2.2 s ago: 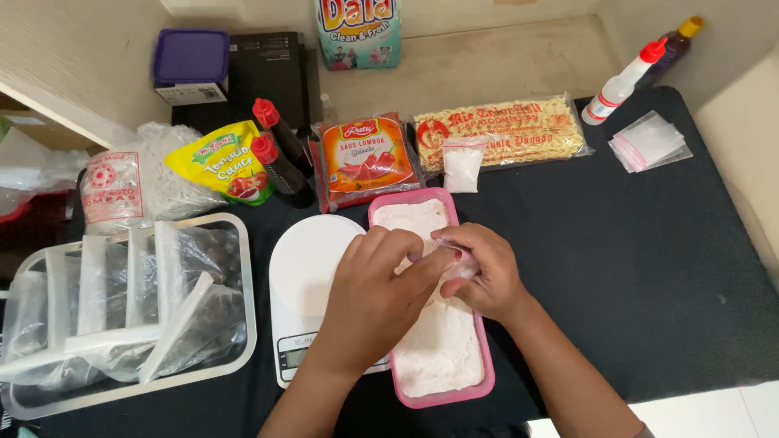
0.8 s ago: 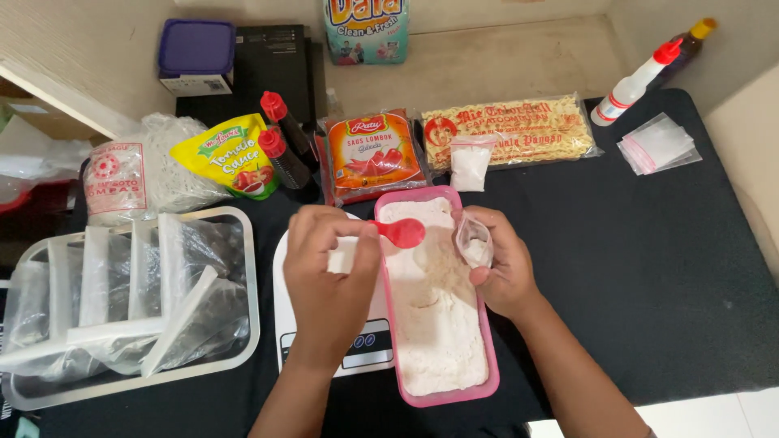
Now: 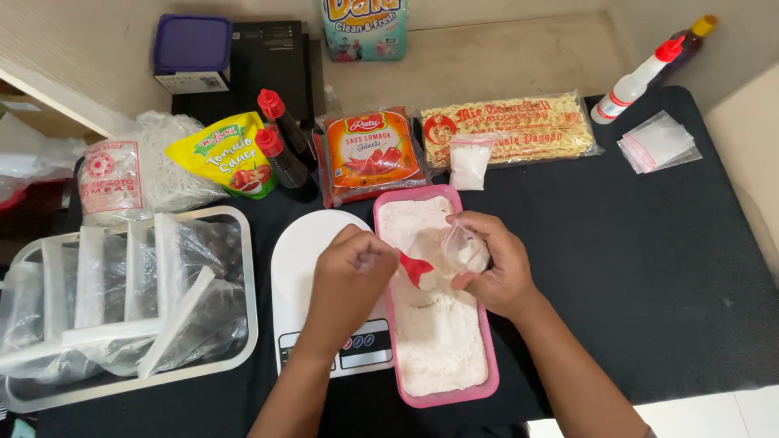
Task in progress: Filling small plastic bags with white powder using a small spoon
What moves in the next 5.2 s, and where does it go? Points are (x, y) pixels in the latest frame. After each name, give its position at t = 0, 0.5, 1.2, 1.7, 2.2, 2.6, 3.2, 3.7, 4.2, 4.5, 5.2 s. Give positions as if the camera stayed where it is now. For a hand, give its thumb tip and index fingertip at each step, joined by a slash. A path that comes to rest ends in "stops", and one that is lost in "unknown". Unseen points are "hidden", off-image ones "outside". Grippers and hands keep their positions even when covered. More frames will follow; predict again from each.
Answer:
small red plastic spoon: (411, 265) (424, 251) (461, 261) (460, 260) (421, 239) (420, 247) (405, 239) (466, 249) (469, 264) (466, 263) (420, 257)
small clear zip bag with powder: (466, 249) (462, 260) (465, 262) (465, 265) (480, 243) (478, 245) (466, 252) (472, 255) (472, 260) (473, 260) (491, 243)
left hand: (394, 256)/(392, 265) (400, 249)/(408, 257) (451, 277)/(458, 274) (449, 273)/(453, 265) (410, 238)/(409, 235) (406, 241)/(408, 244) (363, 236)/(368, 239) (461, 263)/(453, 263) (459, 276)/(460, 270) (442, 267)/(453, 262) (405, 253)/(402, 252)
right hand: (454, 287)/(459, 218) (439, 302)/(446, 233) (442, 302)/(450, 237) (453, 305)/(447, 239) (479, 271)/(476, 217) (472, 275)/(475, 215) (449, 290)/(462, 225) (457, 293)/(462, 224) (453, 302)/(461, 231) (457, 304)/(461, 233) (485, 277)/(484, 212)

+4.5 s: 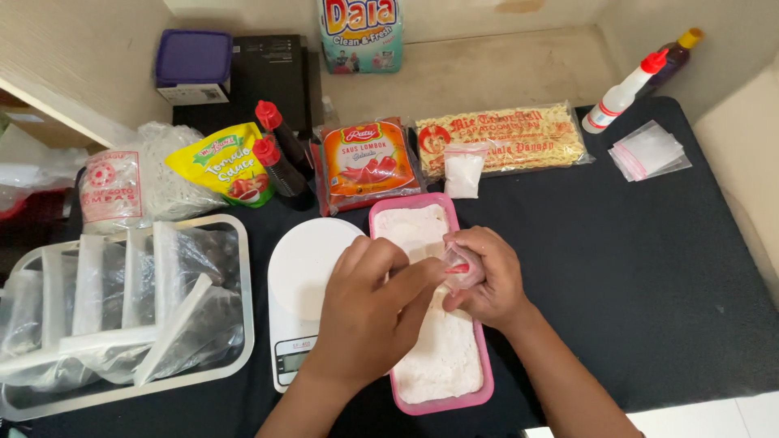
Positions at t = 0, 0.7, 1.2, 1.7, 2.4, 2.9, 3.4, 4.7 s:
small red plastic spoon: (455, 269) (412, 264) (407, 270) (399, 256) (455, 274) (457, 263) (412, 247) (456, 258)
small clear zip bag with powder: (464, 266) (481, 249) (473, 255) (455, 265) (461, 270) (462, 268) (471, 251) (461, 265)
left hand: (432, 273)/(442, 267) (397, 259)/(394, 259) (385, 262)/(392, 265) (360, 254)/(370, 262) (440, 278)/(454, 271) (444, 272)/(447, 268) (403, 247)/(400, 252) (451, 273)/(446, 269)
right hand: (449, 309)/(453, 240) (475, 283)/(475, 219) (469, 288)/(471, 224) (439, 310)/(449, 239) (442, 315)/(449, 247) (448, 313)/(448, 244) (471, 281)/(467, 222) (450, 300)/(449, 237)

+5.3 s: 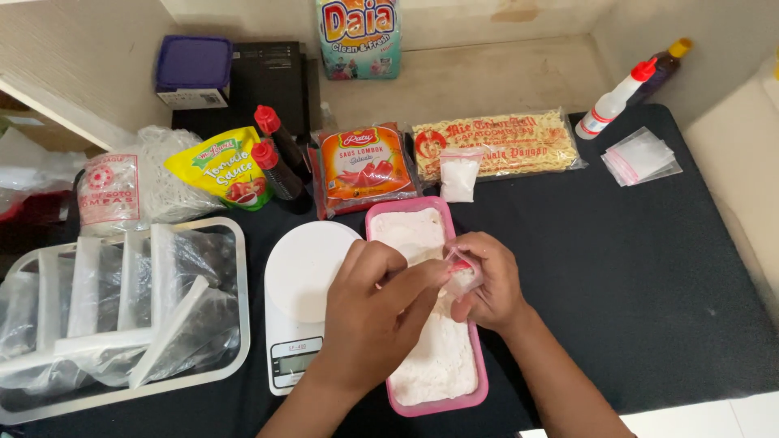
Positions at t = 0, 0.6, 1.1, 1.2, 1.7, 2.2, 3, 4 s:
small red plastic spoon: (458, 266) (468, 264) (469, 264) (471, 264) (400, 236) (403, 288) (370, 250) (455, 274)
small clear zip bag with powder: (463, 274) (470, 263) (468, 271) (471, 270) (480, 251) (480, 247) (445, 269) (457, 272)
left hand: (431, 274)/(446, 265) (454, 265)/(457, 258) (442, 258)/(464, 259) (443, 249)/(471, 244) (369, 217)/(373, 228) (395, 276)/(394, 278) (339, 244)/(345, 246) (441, 283)/(453, 277)
right hand: (459, 311)/(454, 247) (496, 279)/(451, 246) (504, 272)/(457, 268) (512, 274)/(441, 250) (526, 256)/(454, 243) (520, 252)/(454, 231) (440, 307)/(438, 246) (446, 314)/(446, 249)

